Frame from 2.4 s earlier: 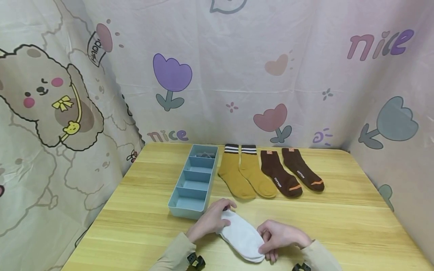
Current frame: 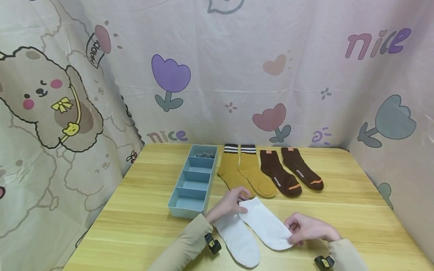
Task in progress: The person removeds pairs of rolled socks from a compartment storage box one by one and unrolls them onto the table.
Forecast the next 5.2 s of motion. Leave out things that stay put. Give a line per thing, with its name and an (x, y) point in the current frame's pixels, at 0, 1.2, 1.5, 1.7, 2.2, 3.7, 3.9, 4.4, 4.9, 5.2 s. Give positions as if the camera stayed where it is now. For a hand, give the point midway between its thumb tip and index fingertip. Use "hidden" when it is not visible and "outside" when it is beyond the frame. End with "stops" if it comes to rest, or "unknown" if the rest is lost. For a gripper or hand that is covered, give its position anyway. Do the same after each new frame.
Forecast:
blue compartment storage box: (195, 183) (195, 183) (195, 183) (195, 183) (195, 183) (194, 184) (194, 185) (190, 193) (189, 197) (189, 197)
pair of gray socks: (205, 155) (205, 155) (205, 155) (205, 155) (205, 155) (205, 155) (205, 155) (205, 155) (205, 155) (198, 161)
left hand: (246, 206) (243, 204) (240, 202) (238, 201) (223, 189) (177, 175) (177, 177) (173, 184) (173, 187) (172, 188)
right hand: (287, 246) (291, 241) (288, 233) (284, 227) (272, 208) (229, 172) (223, 169) (202, 160) (193, 163) (190, 165)

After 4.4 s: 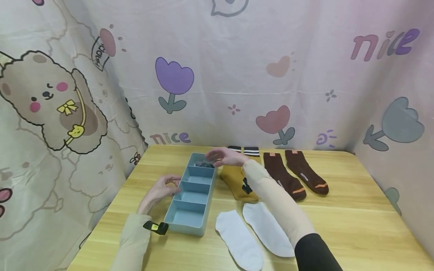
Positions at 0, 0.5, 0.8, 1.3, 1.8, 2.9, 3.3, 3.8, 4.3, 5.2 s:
pair of gray socks: (203, 164) (203, 164) (201, 165) (199, 166) (200, 166) (203, 158) (215, 162) (245, 175) (265, 188) (299, 215)
left hand: (176, 186) (175, 190) (175, 190) (175, 190) (175, 190) (172, 183) (171, 181) (198, 178) (241, 194) (283, 216)
right hand: (205, 162) (196, 165) (193, 167) (192, 170) (195, 170) (195, 157) (206, 161) (233, 174) (258, 187) (292, 215)

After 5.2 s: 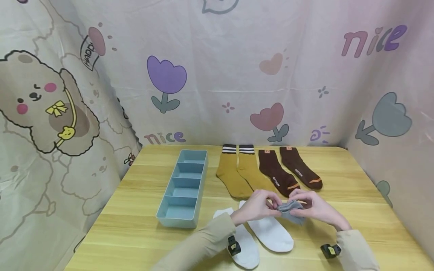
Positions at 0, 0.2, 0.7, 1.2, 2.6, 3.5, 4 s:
pair of gray socks: (292, 211) (295, 213) (302, 219) (306, 224) (310, 228) (310, 226) (310, 223)
left hand: (278, 213) (282, 215) (287, 218) (292, 224) (301, 237) stops
right hand: (287, 211) (291, 214) (306, 219) (307, 220) (305, 214) (301, 211) (302, 200)

